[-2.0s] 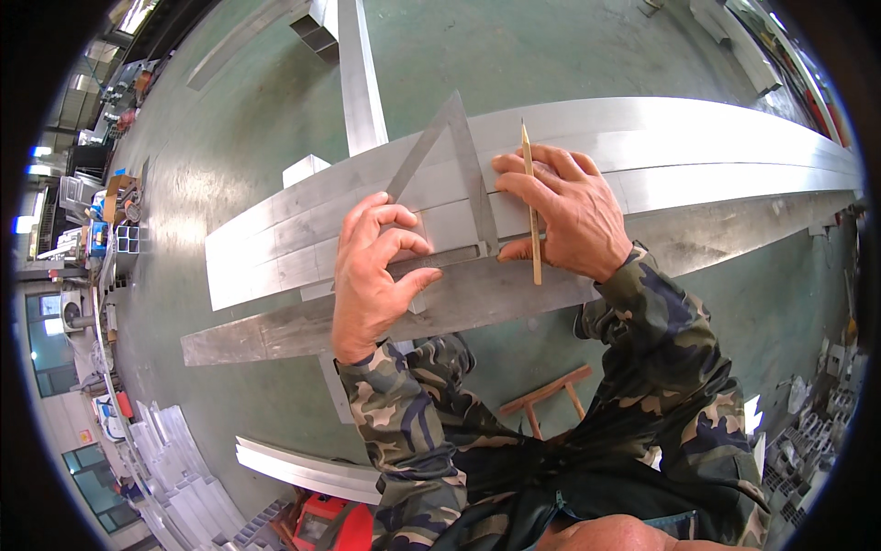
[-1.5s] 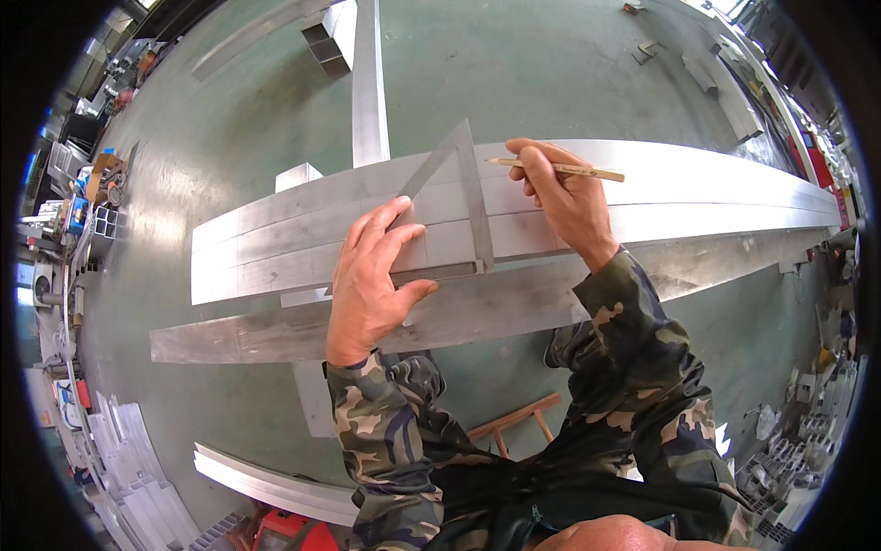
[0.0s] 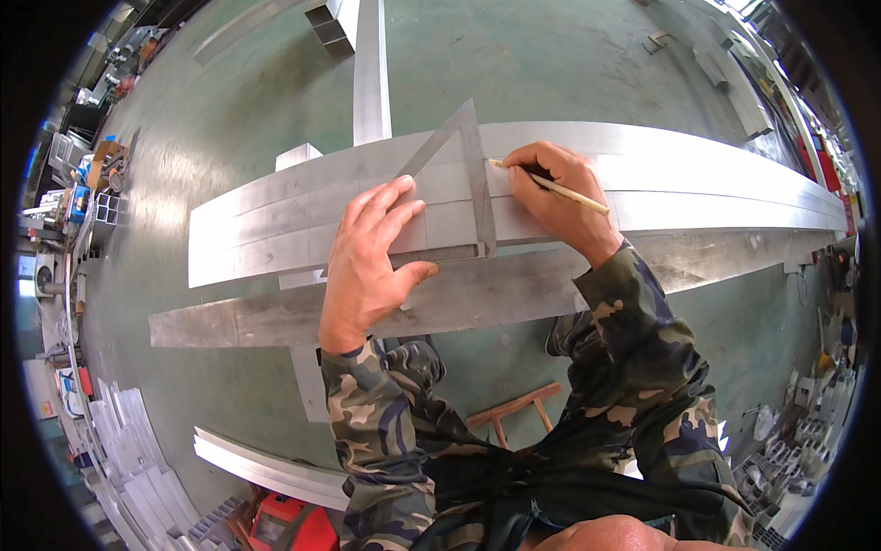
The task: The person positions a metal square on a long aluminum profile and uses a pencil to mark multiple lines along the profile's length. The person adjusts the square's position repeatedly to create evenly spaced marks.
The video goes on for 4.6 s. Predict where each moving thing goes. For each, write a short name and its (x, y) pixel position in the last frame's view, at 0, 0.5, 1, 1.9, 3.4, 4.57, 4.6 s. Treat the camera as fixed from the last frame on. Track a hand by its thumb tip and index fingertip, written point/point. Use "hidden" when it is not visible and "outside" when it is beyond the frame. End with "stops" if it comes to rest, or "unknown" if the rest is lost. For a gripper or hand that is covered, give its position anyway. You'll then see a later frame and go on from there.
metal triangle square: (478, 179) (477, 179) (494, 176) (524, 176) stops
wooden pencil: (549, 185) (582, 205) (597, 187) (566, 204) (586, 188) (622, 175) (626, 173)
left hand: (424, 272)/(417, 206) (424, 272)/(419, 209) (442, 270)/(453, 240) (468, 265)/(480, 240) (467, 266)/(481, 240) (478, 262)/(486, 237) (479, 261)/(486, 235)
right hand: (518, 172)/(514, 165) (547, 188)/(537, 185) (556, 209)/(568, 141) (543, 268)/(549, 149) (555, 259)/(573, 134) (583, 181)/(597, 118) (589, 169)/(595, 118)

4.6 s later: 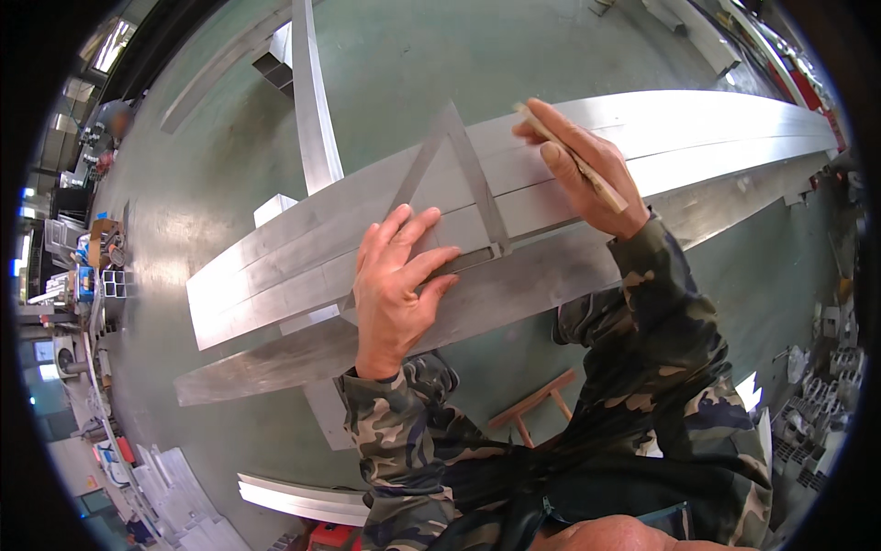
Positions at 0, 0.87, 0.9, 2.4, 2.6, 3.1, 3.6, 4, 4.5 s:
metal triangle square: (476, 180) (485, 178) (484, 179) (498, 176) (511, 167) stops
wooden pencil: (573, 157) (529, 141) (528, 141) (629, 138) (612, 143) (596, 146) (594, 149) (593, 134) (552, 118)
left hand: (449, 278)/(449, 253) (459, 274)/(444, 228) (458, 274)/(444, 228) (464, 272)/(475, 244) (479, 265)/(491, 238) (479, 267)/(489, 240) (477, 268)/(487, 240) stops
right hand: (532, 164)/(529, 109) (498, 135)/(499, 127) (497, 136)/(498, 127) (596, 111)/(587, 99) (580, 123)/(575, 109) (568, 128)/(561, 113) (564, 128)/(558, 113) (560, 125)/(552, 109) (522, 117)/(518, 109)

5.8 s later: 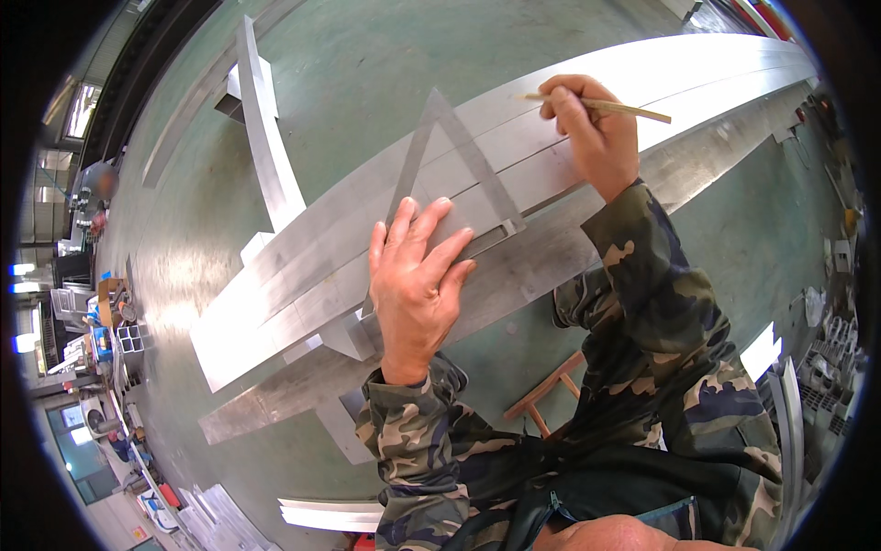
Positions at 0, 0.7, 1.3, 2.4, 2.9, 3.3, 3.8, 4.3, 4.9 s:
metal triangle square: (475, 161) (507, 144) (496, 151) hidden (489, 153) stops
wooden pencil: (599, 106) (600, 98) (593, 104) (588, 107) (565, 96) (532, 102) (531, 108) (571, 126) (626, 99)
left hand: (465, 263)/(466, 236) (490, 247)/(497, 218) (479, 256)/(486, 226) unknown
right hand: (559, 92)/(542, 90) (564, 77)/(555, 74) (559, 83)/(550, 80) (553, 87)/(545, 82) (527, 86)/(521, 82) (501, 100)/(496, 97) (495, 104)/(495, 102) (536, 124)/(533, 129) (594, 81)/(579, 83)

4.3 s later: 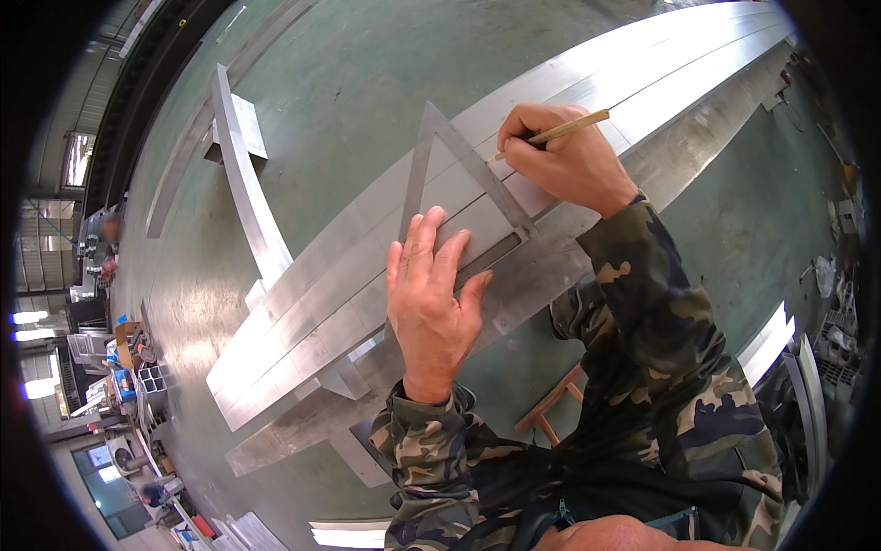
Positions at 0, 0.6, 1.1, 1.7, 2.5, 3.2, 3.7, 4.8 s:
metal triangle square: (476, 167) (478, 171) (500, 147) (493, 152) (500, 151) (498, 152) (498, 154) (507, 143)
wooden pencil: (549, 135) (602, 98) (590, 96) (574, 99) (528, 97) (523, 108) (564, 114) hidden
left hand: (479, 276)/(463, 238) (477, 277)/(473, 245) (494, 249)/(498, 217) (487, 252)/(490, 221) (493, 254)/(486, 221) (492, 257)/(481, 222) (493, 255)/(479, 220) (525, 225)/(507, 193)
right hand: (513, 139)/(512, 144) (567, 85)/(553, 89) (555, 79)/(541, 82) (541, 86)/(527, 90) (503, 93)/(498, 92) (500, 105)/(495, 103) (525, 123)/(524, 125) (659, 289)/(652, 290)

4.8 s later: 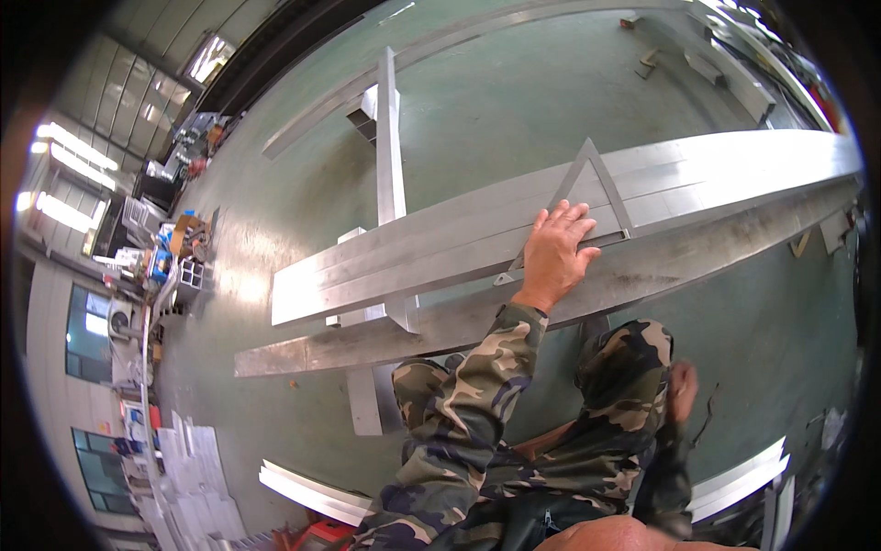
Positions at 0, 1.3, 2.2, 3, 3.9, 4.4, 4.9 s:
metal triangle square: (608, 187) (605, 195) (629, 189) stops
wooden pencil: hidden hidden (762, 248) (657, 204) (676, 161) (658, 164) (659, 167)
small wooden stool: (545, 441) (634, 412) stops
left hand: (602, 250)/(598, 222) (583, 267)/(584, 242) (610, 257)/(611, 236) (604, 266)/(610, 243) (608, 264)/(612, 241) (606, 265)/(605, 228) (607, 264)/(606, 229)
right hand: (687, 363)/(681, 364) (702, 380)/(702, 382) (737, 223)/(735, 208) (645, 200)/(634, 183) (655, 154)/(642, 134) (637, 158)/(635, 155) (638, 160)/(636, 157)

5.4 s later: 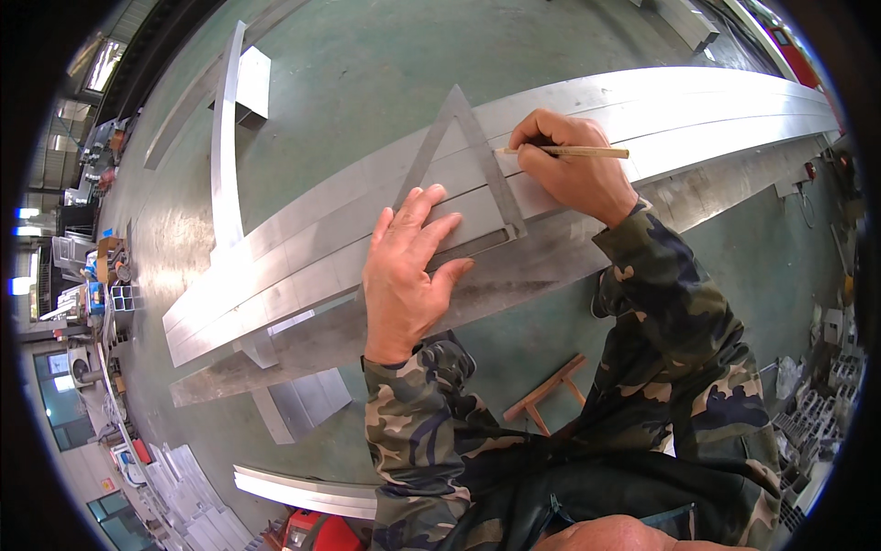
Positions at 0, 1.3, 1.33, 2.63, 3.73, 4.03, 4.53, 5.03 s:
metal triangle square: (489, 164) (526, 148) stops
wooden pencil: (563, 150) (620, 131) (621, 131) (611, 133) (567, 107) (565, 111) (589, 128) (622, 137)
left hand: (464, 265)/(453, 220) (495, 247)/(506, 218) (494, 247)/(505, 219) (485, 251)/(498, 223) (492, 251)/(486, 201) stops
right hand: (527, 150)/(520, 145) (586, 105)/(578, 91) (585, 105)/(577, 91) (580, 105)/(572, 93) (531, 97)/(530, 94) (531, 99)/(530, 96) (549, 120)/(551, 119) (576, 130)/(567, 134)

